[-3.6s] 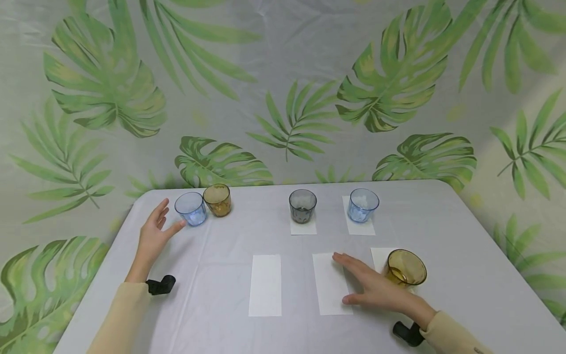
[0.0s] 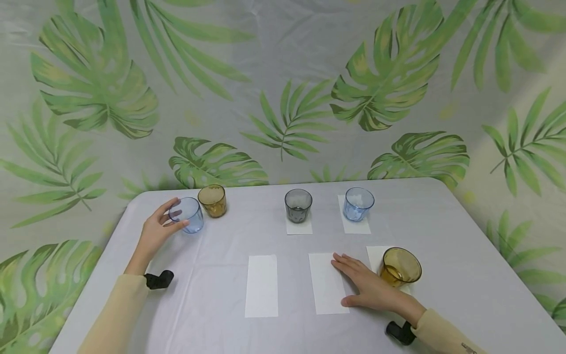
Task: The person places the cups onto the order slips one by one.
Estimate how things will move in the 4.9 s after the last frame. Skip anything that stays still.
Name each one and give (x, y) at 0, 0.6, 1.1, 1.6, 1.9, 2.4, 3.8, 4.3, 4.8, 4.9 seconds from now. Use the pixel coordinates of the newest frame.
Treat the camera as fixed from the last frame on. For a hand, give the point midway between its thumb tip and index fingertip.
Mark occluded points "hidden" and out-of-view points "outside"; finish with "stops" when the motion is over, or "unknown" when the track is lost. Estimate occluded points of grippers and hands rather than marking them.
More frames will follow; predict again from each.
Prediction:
blue glass cup: (187, 214) (202, 220) (221, 228) (235, 231) (246, 233) (265, 239) (323, 267) (330, 270) stops
left hand: (189, 207) (204, 214) (222, 222) (238, 226) (249, 228) (267, 234) (325, 261) (332, 265) stops

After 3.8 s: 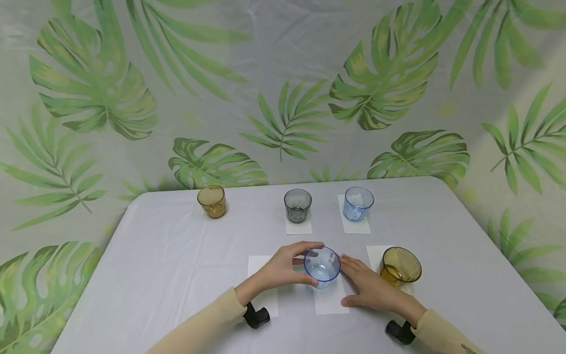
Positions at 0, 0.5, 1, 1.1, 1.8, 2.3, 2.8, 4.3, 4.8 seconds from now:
left hand: (324, 261) (331, 265) (332, 265) (331, 265) (329, 264) (298, 244) (254, 228) (204, 209) (206, 205)
right hand: (340, 279) (340, 279) (339, 276) (338, 276) (339, 270) (337, 266) (328, 261) (281, 270) (272, 278)

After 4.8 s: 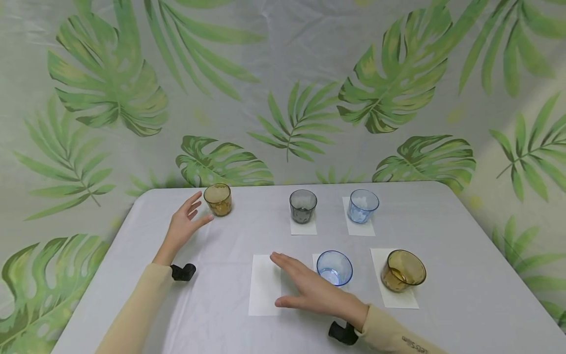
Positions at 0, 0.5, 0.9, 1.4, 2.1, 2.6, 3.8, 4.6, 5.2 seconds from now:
amber glass cup: (218, 200) (218, 200) (218, 200) (218, 200) (218, 199) (220, 200) (234, 211) (247, 230) (253, 246)
left hand: (213, 203) (214, 199) (217, 198) (219, 195) (221, 192) (223, 193) (237, 205) (250, 224) (256, 240)

